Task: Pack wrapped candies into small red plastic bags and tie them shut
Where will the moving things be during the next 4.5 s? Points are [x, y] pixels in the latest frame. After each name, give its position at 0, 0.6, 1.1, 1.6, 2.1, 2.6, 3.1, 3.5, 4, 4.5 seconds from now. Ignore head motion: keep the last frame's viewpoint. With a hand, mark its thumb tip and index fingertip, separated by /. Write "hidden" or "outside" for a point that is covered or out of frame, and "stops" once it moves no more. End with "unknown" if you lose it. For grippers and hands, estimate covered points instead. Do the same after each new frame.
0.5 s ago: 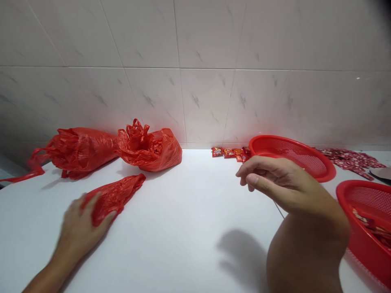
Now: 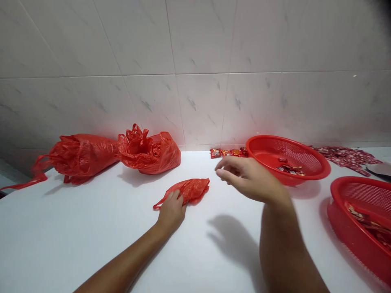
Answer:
small red plastic bag: [188, 190] [201, 173] [216, 178] [215, 178] [212, 179] [209, 177] [199, 179] [194, 186] [189, 187] [183, 185]
small red plastic bag: hidden hidden [144, 163] [132, 173] [117, 186] stops
left hand: [185, 202]/[186, 207] [193, 184]/[191, 191] [148, 171]/[146, 172] unknown
right hand: [216, 172]/[217, 177] [205, 180]/[208, 187] [227, 174]/[225, 174] [227, 175]/[226, 174] [221, 178]/[221, 175] [216, 175]/[218, 176] [221, 183]/[220, 182] [215, 185]/[219, 194] [216, 187]/[216, 184] [187, 211]/[181, 212]

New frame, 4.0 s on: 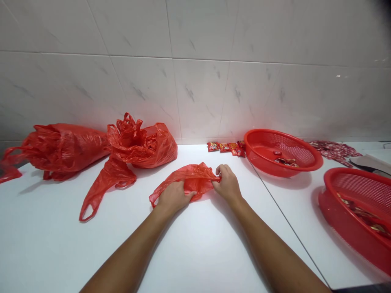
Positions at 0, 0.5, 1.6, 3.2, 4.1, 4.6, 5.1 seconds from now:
small red plastic bag: [191, 181] [183, 179] [196, 188] [212, 189] [212, 195] [214, 202] [216, 204]
right hand: [216, 180]/[216, 177] [187, 206]/[181, 207] [207, 188]/[211, 185] [301, 167]/[291, 166] unknown

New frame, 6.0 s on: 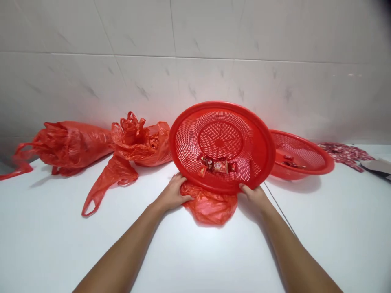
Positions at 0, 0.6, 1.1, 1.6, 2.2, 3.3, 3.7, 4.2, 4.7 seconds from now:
small red plastic bag: [211, 205] [210, 203] [208, 197] [209, 196] [208, 196] [212, 186] [219, 190] [213, 186] [210, 184]
red plastic colander: [222, 147] [208, 152] [274, 139] [378, 201] [347, 202] stops
bunch of wrapped candies: [216, 165] [209, 183] [208, 187] [208, 187] [208, 187] [208, 187] [208, 187] [209, 185] [189, 186]
left hand: [194, 198]/[193, 180] [197, 199]/[197, 178] [193, 198]/[193, 176] [193, 200]/[194, 177] [192, 200]/[195, 177] [192, 196]/[202, 178] [196, 198]/[205, 180] [191, 188]/[192, 178] [177, 168]/[177, 166]
right hand: [240, 184]/[238, 181] [237, 184]/[237, 175] [256, 178]/[266, 166] [350, 197]/[329, 184] [240, 184]/[241, 177] [231, 188]/[227, 185] [239, 186]/[242, 185] [238, 179]/[237, 180] [241, 137]/[239, 143]

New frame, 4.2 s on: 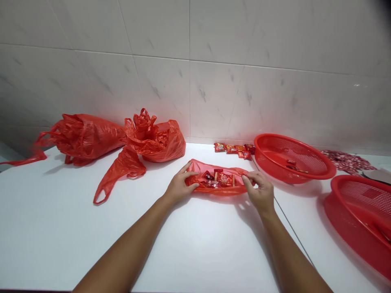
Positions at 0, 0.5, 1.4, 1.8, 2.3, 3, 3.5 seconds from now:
small red plastic bag: [219, 182] [218, 178] [226, 178] [227, 193] [224, 188] [222, 185] [211, 182]
bunch of wrapped candies: [218, 179] [206, 175] hidden hidden hidden hidden hidden
left hand: [198, 184]/[198, 174] [187, 163]/[186, 161] [204, 136]/[200, 134] [225, 154]/[226, 151] [217, 159]/[224, 158] [219, 168]/[223, 146] [213, 157]/[219, 155]
right hand: [243, 177]/[242, 178] [252, 135]/[249, 142] [240, 138]/[238, 132] [200, 182]/[205, 177] [221, 148]/[220, 169] [225, 170]/[219, 170] [225, 158]/[212, 160]

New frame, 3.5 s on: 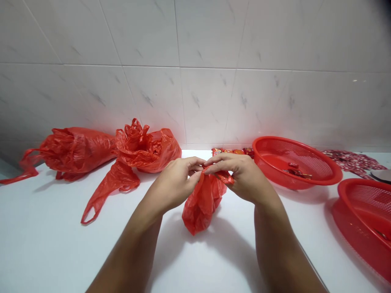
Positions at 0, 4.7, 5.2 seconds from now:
right hand: [219, 172]/[202, 177] [207, 193]/[208, 198] [208, 191]/[209, 196]

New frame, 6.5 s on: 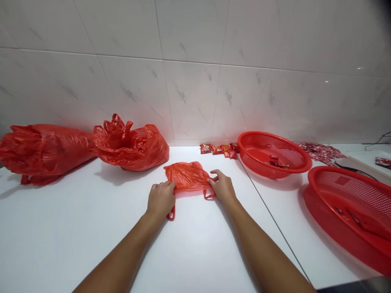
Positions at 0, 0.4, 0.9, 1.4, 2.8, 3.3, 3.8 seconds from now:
small red plastic bag: [188, 177] [193, 181] [196, 181] [200, 183] [197, 189] [199, 195] [194, 193]
left hand: [169, 194]/[176, 193] [175, 188]/[180, 184] [171, 191]/[168, 177] [213, 225]/[221, 225] [195, 197]/[184, 202] [191, 197]/[192, 200] [190, 203]/[187, 192]
right hand: [210, 179]/[210, 173] [191, 198]/[184, 198] [200, 193]/[210, 180] [204, 194]/[207, 174] [198, 199]/[201, 191] [201, 216]/[201, 184] [201, 197]/[195, 186]

